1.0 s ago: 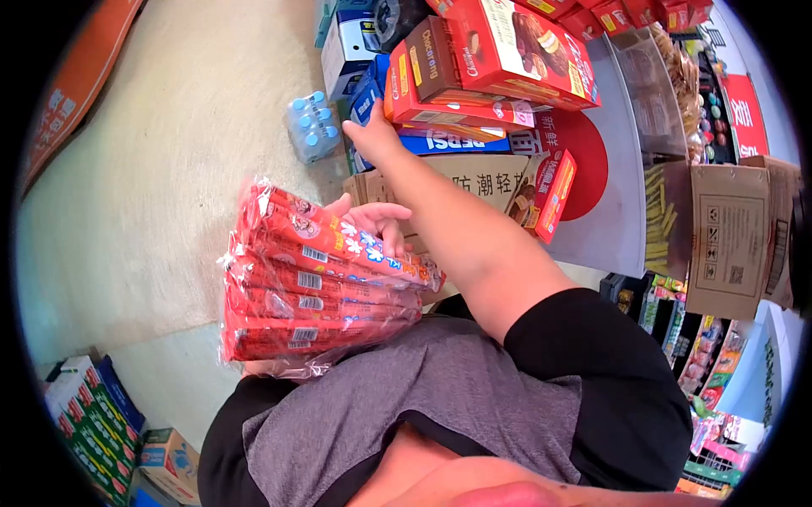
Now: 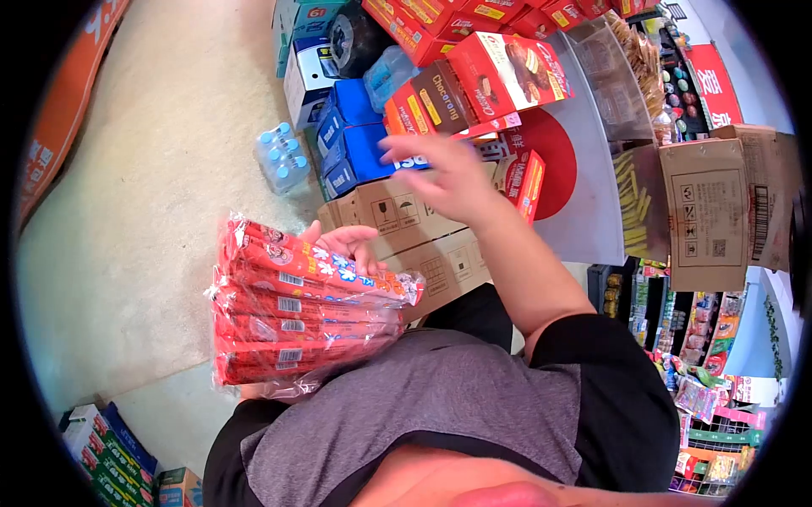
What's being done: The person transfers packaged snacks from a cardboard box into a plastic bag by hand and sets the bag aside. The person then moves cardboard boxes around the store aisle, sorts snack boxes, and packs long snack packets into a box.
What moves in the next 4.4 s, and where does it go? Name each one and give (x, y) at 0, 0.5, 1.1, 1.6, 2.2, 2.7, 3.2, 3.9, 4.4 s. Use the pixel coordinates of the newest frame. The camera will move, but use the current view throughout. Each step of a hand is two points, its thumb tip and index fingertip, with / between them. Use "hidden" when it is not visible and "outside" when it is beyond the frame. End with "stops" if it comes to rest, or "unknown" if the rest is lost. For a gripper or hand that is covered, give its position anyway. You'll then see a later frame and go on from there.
bundle of red ice pop packets: (308, 307) (309, 310) (313, 308) (305, 309) (307, 310) (305, 308) (310, 311) (355, 313) (360, 315)
red Chocopai snack box: (524, 184) (524, 184) (537, 191) (561, 93) stops
brown cardboard box with Chinese print: (412, 241) (412, 241) (412, 241) (412, 241) (412, 241) (412, 241) (412, 241) (483, 254) (474, 245)
left hand: (319, 219)/(376, 231) (320, 220)/(378, 232) (318, 222)/(377, 230) (317, 219)/(376, 231) (318, 221)/(376, 231) (318, 221)/(376, 231) (318, 220)/(378, 229) (333, 218)/(396, 221) (343, 211)/(408, 217)
right hand: (402, 175)/(394, 143) (525, 110)/(557, 94) (563, 199)/(544, 184) (584, 109)/(542, 105) (372, 144)/(390, 128) (373, 141)/(392, 126) (446, 218)/(450, 216) (478, 296)/(482, 288) (457, 286)/(454, 267)

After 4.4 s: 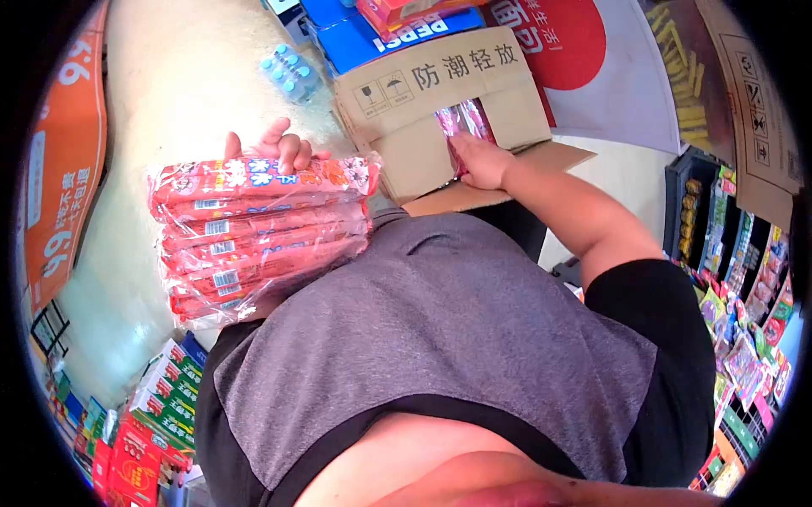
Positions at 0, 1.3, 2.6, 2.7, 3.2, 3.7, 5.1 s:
bundle of red ice pop packets: (260, 234) (209, 236) (242, 242) (242, 243) (247, 243) hidden (307, 273)
brown cardboard box with Chinese print: (444, 120) (431, 89) stops
pack of pink ice pops: (457, 124) (457, 124) (415, 78) (416, 81) (453, 86) (123, 493) (272, 201)
pack of pink ice pops: hidden hidden (449, 69) (449, 69) hidden hidden (463, 85)
left hand: (234, 134)/(293, 115) (196, 143)/(250, 120) (199, 163)/(241, 124) (200, 162)/(243, 124) (202, 176)/(236, 137) (237, 121)/(274, 86) (222, 152)/(270, 164)
right hand: (461, 170)/(459, 147) (431, 129)/(432, 127) (417, 90)/(403, 113) (412, 96)/(402, 117) (468, 113)/(458, 94) (372, 169)/(316, 91) (461, 75)/(474, 76)

